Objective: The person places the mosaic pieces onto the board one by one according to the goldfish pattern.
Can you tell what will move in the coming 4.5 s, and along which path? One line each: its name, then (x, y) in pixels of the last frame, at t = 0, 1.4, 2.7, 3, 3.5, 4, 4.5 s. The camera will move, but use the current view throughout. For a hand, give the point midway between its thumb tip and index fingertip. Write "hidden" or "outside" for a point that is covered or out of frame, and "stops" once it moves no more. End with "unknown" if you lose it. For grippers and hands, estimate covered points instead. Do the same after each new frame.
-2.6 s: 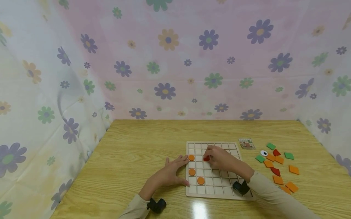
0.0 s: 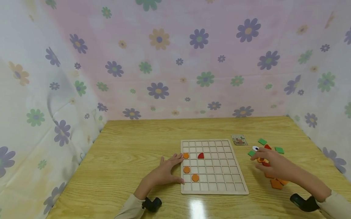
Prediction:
orange square mosaic piece: (276, 184) (278, 185) (258, 177) (249, 174) (237, 171) (229, 170) (221, 169)
right hand: (257, 165) (278, 188) (259, 180) (249, 177) (239, 173) (231, 172) (223, 172)

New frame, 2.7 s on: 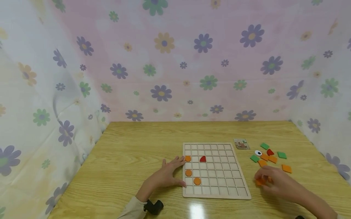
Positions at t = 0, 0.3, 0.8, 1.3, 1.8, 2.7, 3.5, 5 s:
orange square mosaic piece: (261, 181) (252, 178) (240, 174) (232, 173) (224, 172) (211, 168) (205, 165) (204, 166)
right hand: (261, 184) (252, 181) (241, 177) (233, 176) (225, 175) (211, 171) (205, 168) (205, 166)

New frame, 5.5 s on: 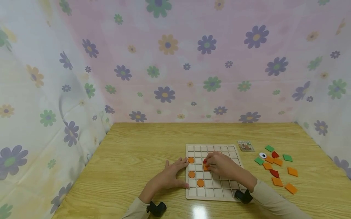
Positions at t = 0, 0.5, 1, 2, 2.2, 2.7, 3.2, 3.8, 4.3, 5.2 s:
right hand: (210, 169) (212, 171) (215, 174) (247, 176) (253, 177) (266, 180) (271, 168) (265, 158) stops

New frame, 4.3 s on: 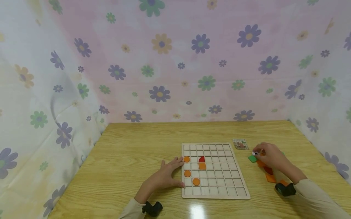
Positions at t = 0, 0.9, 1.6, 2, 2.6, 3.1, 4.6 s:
white round eye mosaic piece: (256, 153) (253, 154) (252, 154) (251, 152) (243, 156) (238, 160) (214, 173)
right hand: (258, 155) (258, 155) (255, 156) (254, 154) (246, 158) (240, 163) (217, 175)

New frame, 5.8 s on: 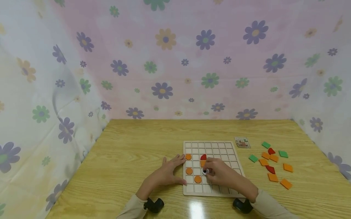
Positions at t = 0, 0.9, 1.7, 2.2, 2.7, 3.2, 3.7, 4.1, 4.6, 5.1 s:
right hand: (209, 174) (206, 174) (207, 173) (207, 174) (210, 174) (225, 175) (240, 175) (253, 175) (270, 174) (273, 171)

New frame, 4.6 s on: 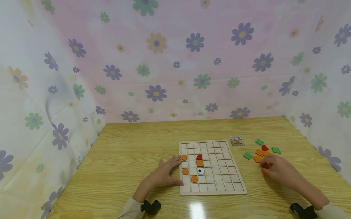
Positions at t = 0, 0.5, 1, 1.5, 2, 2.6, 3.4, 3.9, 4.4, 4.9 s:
red quarter-circle mosaic piece: (265, 166) (265, 165) (266, 165) (260, 165) (242, 169) (230, 171) (216, 176) (209, 177) (204, 177) (202, 177)
right hand: (263, 171) (266, 167) (268, 168) (262, 168) (245, 171) (232, 173) (219, 179) (212, 180) (206, 180) (204, 181)

